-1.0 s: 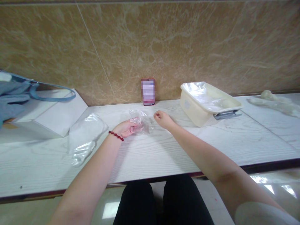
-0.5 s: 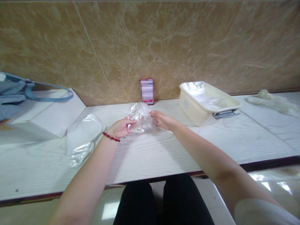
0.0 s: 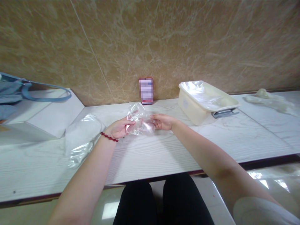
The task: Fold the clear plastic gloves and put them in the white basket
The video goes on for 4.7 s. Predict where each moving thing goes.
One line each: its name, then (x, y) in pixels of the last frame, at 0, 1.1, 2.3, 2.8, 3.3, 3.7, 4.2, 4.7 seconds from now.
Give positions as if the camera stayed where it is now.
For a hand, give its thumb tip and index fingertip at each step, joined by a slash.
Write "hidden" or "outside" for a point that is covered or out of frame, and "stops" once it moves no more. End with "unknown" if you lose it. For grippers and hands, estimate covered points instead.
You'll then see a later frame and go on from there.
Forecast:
left hand: (135, 123)/(139, 113) (132, 119)/(132, 115) (135, 122)/(130, 117) (134, 125)/(132, 118) (135, 127)/(140, 120) (135, 126)/(140, 120) (138, 128)/(138, 117) (139, 124)/(138, 116)
right hand: (150, 117)/(149, 118) (152, 116)/(152, 115) (150, 119)/(152, 117) (150, 118)/(151, 118) (149, 119)/(149, 108) (150, 119)/(150, 119) (149, 122)/(152, 117) (153, 118)/(154, 112)

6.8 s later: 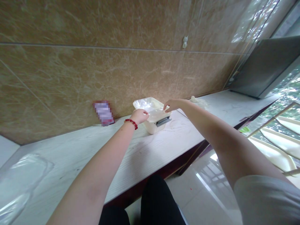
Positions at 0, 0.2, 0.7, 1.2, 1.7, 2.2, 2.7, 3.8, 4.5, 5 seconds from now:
clear pack of plastic gloves: (21, 184) (21, 184) (21, 184) (21, 184) (21, 184) (21, 184) (21, 184) (21, 184) (21, 184) (15, 184)
left hand: (148, 116)/(148, 115) (151, 116)/(148, 116) (154, 121)/(154, 119) (151, 119)/(150, 119) (138, 125)/(140, 123) (116, 155)/(120, 151) (46, 211)/(48, 203) (9, 208)/(6, 198) (28, 180)/(35, 180) (25, 178)/(28, 180)
right hand: (167, 113)/(164, 111) (165, 113)/(163, 110) (165, 115)/(163, 110) (167, 113)/(164, 110) (175, 105)/(172, 105) (168, 114)/(167, 114) (175, 120)/(172, 118) (88, 149)/(86, 151) (85, 151)/(84, 153) (78, 158)/(77, 160)

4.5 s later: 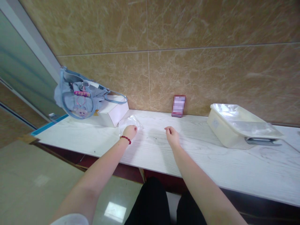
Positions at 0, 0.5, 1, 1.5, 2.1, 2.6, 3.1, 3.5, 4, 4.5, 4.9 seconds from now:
clear plastic glove: hidden hidden (130, 128) (128, 129) (115, 132) (100, 140) (73, 135) (116, 135) (171, 135) (182, 112) (184, 107)
clear pack of plastic gloves: (131, 126) (131, 127) (131, 126) (130, 128) (129, 132) stops
left hand: (136, 129)/(137, 131) (136, 127)/(135, 129) (133, 125)/(133, 126) (133, 124)/(131, 126) (104, 130)/(103, 132) (78, 139)/(76, 140) (63, 108)/(63, 112) (130, 112)/(127, 113) (166, 112)/(162, 112) (175, 91)/(174, 91) (176, 96)/(175, 95)
right hand: (167, 129)/(164, 129) (163, 131)/(160, 132) (138, 130)/(137, 128) (132, 126)/(133, 123) (136, 128)/(136, 129) (136, 129)/(136, 129) (133, 124)/(138, 116) (131, 127)/(133, 111) (183, 117)/(185, 116) (193, 97)/(193, 96) (198, 99)/(197, 98)

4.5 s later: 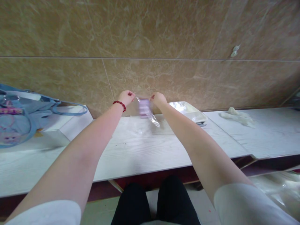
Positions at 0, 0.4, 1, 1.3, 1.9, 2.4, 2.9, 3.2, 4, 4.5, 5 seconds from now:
clear plastic glove: (144, 114) (143, 110) (144, 130) (145, 139) (143, 142) (134, 142) (134, 137) (136, 137) (138, 137) stops
left hand: (135, 96)/(134, 96) (133, 101)/(132, 101) (138, 139)/(138, 139) (138, 148)/(139, 148) (133, 157)/(137, 154) (127, 138)/(124, 138) (128, 131)/(127, 132) (135, 132)/(134, 133) (134, 142)/(136, 137) (133, 147)/(135, 136) (130, 151)/(134, 135)
right hand: (151, 100)/(151, 99) (152, 101)/(152, 101) (150, 137)/(150, 137) (152, 147)/(153, 147) (156, 152)/(157, 152) (137, 146)/(136, 142) (136, 141)/(134, 134) (136, 138)/(133, 128) (142, 139)/(137, 141) (152, 139)/(143, 140) (156, 138)/(146, 139)

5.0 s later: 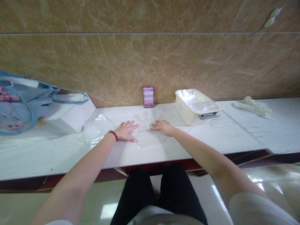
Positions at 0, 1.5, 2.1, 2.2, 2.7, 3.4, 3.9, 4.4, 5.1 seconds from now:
clear plastic glove: (144, 128) (154, 120) (154, 121) (154, 121) (155, 122) (154, 123) (154, 123) (155, 124) (151, 127)
left hand: (135, 141)/(138, 125) (154, 115)/(154, 117) (152, 115)/(153, 116) (154, 115)/(153, 116) (153, 122)/(151, 118) (151, 122)/(150, 118) (151, 121)/(153, 118) (154, 129)/(155, 124) (139, 147)/(142, 146)
right hand: (161, 129)/(151, 129) (158, 123)/(155, 114) (158, 121)/(155, 118) (158, 121)/(155, 120) (160, 123)/(157, 118) unknown

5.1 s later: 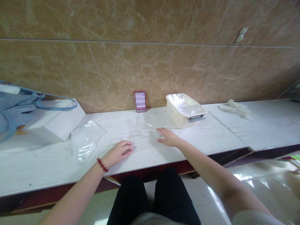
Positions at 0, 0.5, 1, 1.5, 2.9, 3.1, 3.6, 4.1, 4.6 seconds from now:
clear plastic glove: (143, 131) (142, 133) (142, 125) (139, 124) (143, 121) (142, 121) (145, 122) (145, 122) (144, 115)
left hand: (130, 152)/(133, 152) (132, 138)/(133, 138) (133, 118)/(133, 119) (131, 118)/(128, 113) (139, 119)/(140, 115) (142, 122)/(142, 118) (141, 121)/(139, 117) (143, 121)/(139, 117) (140, 116)/(144, 115)
right hand: (157, 140)/(156, 129) (154, 139)/(150, 127) (152, 126)/(151, 126) (150, 120)/(150, 121) (147, 116)/(148, 115) (142, 118)/(141, 116) (148, 122)/(148, 115) (150, 122)/(146, 122) (146, 118)/(150, 108)

